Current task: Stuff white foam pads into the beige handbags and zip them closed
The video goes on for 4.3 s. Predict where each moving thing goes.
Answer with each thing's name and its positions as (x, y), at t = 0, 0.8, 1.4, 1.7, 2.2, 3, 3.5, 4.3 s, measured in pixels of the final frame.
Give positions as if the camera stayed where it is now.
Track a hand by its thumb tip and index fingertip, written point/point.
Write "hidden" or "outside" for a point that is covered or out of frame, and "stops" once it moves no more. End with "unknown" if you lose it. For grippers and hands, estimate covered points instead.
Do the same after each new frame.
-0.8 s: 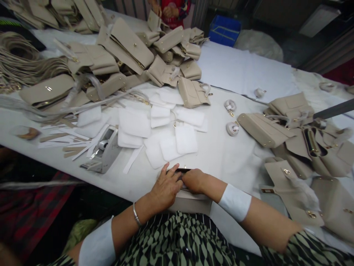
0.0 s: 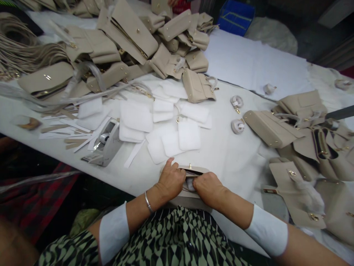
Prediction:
beige handbag: (188, 191) (190, 187) (188, 187) (188, 187) (189, 187) (187, 189) (189, 186) (198, 180)
folded white foam pad: (190, 183) (196, 175) (197, 170) (194, 174) (197, 170) (193, 169) (189, 175) hidden
left hand: (181, 174)/(181, 176) (185, 171)/(183, 173) (188, 168)/(186, 169) (188, 168)/(186, 169) stops
right hand: (198, 185)/(197, 187) (206, 185)/(203, 185) (197, 173)/(200, 175) (202, 182)/(201, 185) (195, 174)/(198, 178) (190, 173)/(192, 175) (189, 180)/(189, 171) (196, 175)/(191, 173)

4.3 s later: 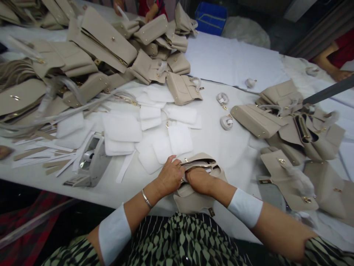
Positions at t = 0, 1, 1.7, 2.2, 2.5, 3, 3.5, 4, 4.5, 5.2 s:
beige handbag: (195, 185) (197, 186) (196, 188) (198, 187) (197, 189) (195, 186) (195, 190) (203, 190) (202, 190) (200, 187)
left hand: (182, 174)/(184, 175) (181, 178)/(179, 178) (177, 183)/(178, 187) (178, 183)/(178, 187) (176, 183)/(176, 186) (175, 182)/(177, 184) (181, 183)/(185, 180) (201, 183)/(201, 184) (204, 181)/(205, 181) (210, 178)/(207, 175)
right hand: (193, 179)/(187, 178) (184, 179)/(185, 179) (190, 180)/(188, 182) unknown

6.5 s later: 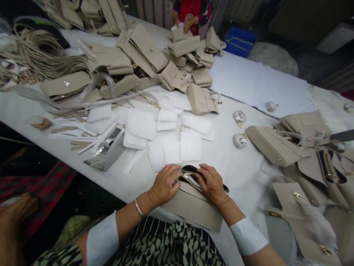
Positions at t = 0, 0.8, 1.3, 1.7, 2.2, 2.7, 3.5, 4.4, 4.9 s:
beige handbag: (195, 198) (186, 194) (187, 198) (186, 198) (183, 198) (179, 197) (176, 199) (197, 189) (231, 183)
left hand: (179, 181)/(183, 175) (182, 177)/(184, 178) (186, 182)/(188, 178) (186, 186)/(188, 183) (186, 182)/(187, 179) (186, 183)/(186, 179) (184, 179)/(185, 177) (190, 177)/(189, 179) (196, 172)/(196, 170)
right hand: (199, 176)/(196, 170) (192, 180)/(191, 183) (190, 183)/(188, 184) (196, 186)/(192, 188) (192, 183)/(188, 176) (190, 178)/(189, 178) (188, 175)/(186, 174) (232, 205)/(234, 207) (238, 221)/(238, 192)

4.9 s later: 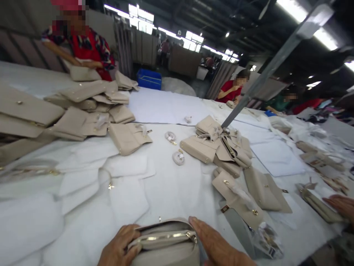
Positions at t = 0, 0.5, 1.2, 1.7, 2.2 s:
beige handbag: (165, 245) (177, 196) hidden hidden (239, 141)
beige handbag: (129, 137) (129, 137) (129, 137) (130, 137) (131, 262)
left hand: (139, 244)/(140, 239) (117, 208)/(123, 205) (114, 229)/(109, 212) (114, 229)/(110, 213) (83, 239)/(89, 231)
right hand: (203, 261)/(192, 223) (206, 179)/(204, 180) (150, 144)/(153, 145) (138, 133)/(143, 130) (164, 238)/(162, 227)

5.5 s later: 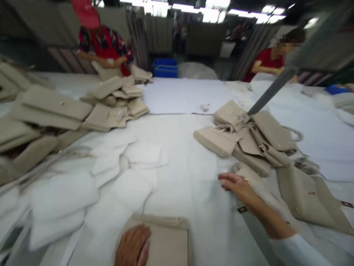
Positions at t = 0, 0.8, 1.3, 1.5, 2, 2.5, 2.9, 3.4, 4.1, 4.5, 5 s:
beige handbag: (158, 242) (137, 259) (150, 251) (155, 262) outside outside outside outside outside outside outside
left hand: (145, 244)/(155, 235) outside/(122, 252) (131, 243)/(127, 220) (138, 227)/(135, 210) outside outside outside outside outside (160, 239)/(158, 242) outside
right hand: (224, 183)/(221, 179) (165, 225)/(165, 205) (158, 210)/(168, 197) (161, 212)/(166, 204) (168, 242)/(166, 234) outside outside outside/(154, 257) (167, 253)/(160, 243) (163, 246)/(166, 240) (175, 256)/(181, 257)

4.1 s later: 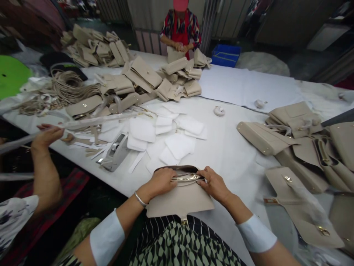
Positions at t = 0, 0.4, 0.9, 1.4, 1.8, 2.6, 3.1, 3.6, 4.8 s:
beige handbag: (180, 192) (181, 186) (186, 192) (184, 201) (181, 188) (183, 208) (183, 208) (183, 208) (189, 201)
white foam pad: (180, 146) (180, 146) (180, 146) (180, 146) (180, 144) (181, 175) (185, 188) (185, 192) (208, 177)
left hand: (178, 179)/(178, 179) (197, 172)/(194, 175) (174, 169)/(175, 171) (167, 179)/(168, 180) (169, 178)/(177, 171) (173, 179)/(172, 166) (179, 192)/(184, 177) (181, 197)/(186, 186) (175, 191)/(178, 190)
right hand: (200, 181)/(196, 174) (198, 177)/(199, 176) (205, 185)/(209, 189) (209, 187)/(206, 187) (187, 151)/(178, 145) (192, 177)/(190, 170) (198, 176)/(189, 178) (190, 184)/(185, 182) (212, 176)/(209, 168)

